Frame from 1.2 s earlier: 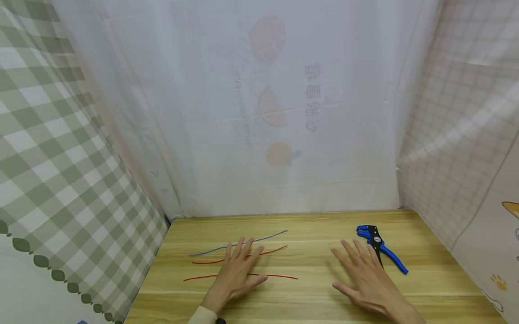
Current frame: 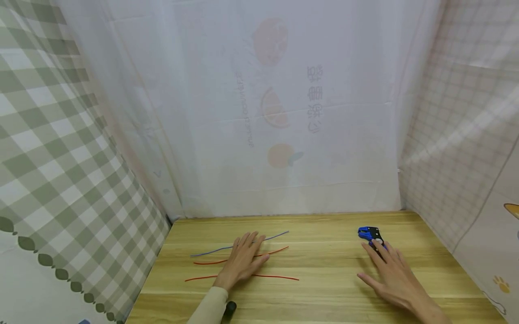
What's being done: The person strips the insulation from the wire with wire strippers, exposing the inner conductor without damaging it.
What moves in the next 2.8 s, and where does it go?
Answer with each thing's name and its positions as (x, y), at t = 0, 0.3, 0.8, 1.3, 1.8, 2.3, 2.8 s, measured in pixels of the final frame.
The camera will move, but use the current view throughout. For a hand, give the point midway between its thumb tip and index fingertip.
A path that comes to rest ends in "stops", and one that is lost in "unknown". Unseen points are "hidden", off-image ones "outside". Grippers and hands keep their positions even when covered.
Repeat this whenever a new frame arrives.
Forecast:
right hand: (366, 260) (373, 259) (381, 257) (386, 255) stops

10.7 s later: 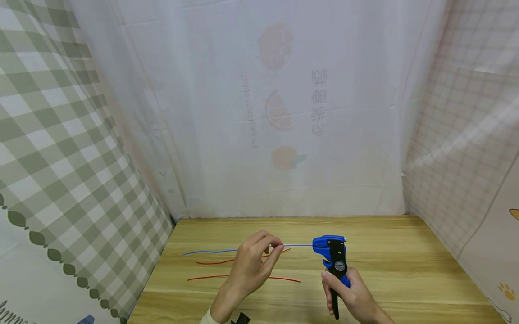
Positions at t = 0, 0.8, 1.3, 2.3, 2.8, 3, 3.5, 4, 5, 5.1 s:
blue and black wire stripper: (338, 267) (337, 267) (338, 266) (338, 266) (339, 265) (339, 265) (339, 266) (340, 266) (352, 267) (353, 267)
right hand: (331, 285) (329, 285) (330, 284) (330, 283) (330, 283) (330, 283) (330, 282) (332, 282) (342, 281) (343, 281)

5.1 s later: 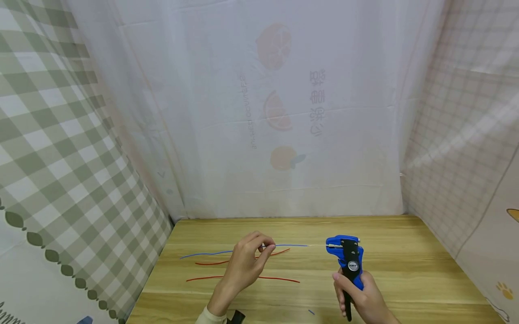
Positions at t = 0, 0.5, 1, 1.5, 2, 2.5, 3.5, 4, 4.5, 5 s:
blue wire: (247, 248) (249, 249) (247, 245) (248, 243) (255, 242) (259, 240) (256, 243) stops
left hand: (280, 250) (281, 252) (277, 247) (278, 245) (281, 242) (285, 239) (283, 243) (283, 242) (282, 240) (277, 241)

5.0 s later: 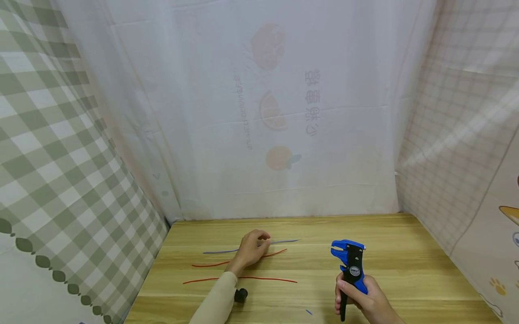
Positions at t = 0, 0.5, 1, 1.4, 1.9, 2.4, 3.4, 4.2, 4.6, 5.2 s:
blue and black wire stripper: (353, 272) (354, 271) (354, 272) (354, 272) (353, 272) (354, 273) (353, 273) (349, 273) (344, 274) (340, 275)
red wire: (240, 260) (240, 260) (240, 260) (240, 260) (240, 261) (241, 262) (238, 257) (243, 252) (246, 251) (248, 252)
left hand: (274, 242) (270, 247) (264, 254) (262, 258) (260, 260) (258, 263) (254, 256) (262, 254) (265, 254) (268, 257)
right hand: (344, 285) (345, 286) (345, 285) (345, 285) (344, 285) (345, 285) (344, 284) (342, 286) (338, 288) (334, 289)

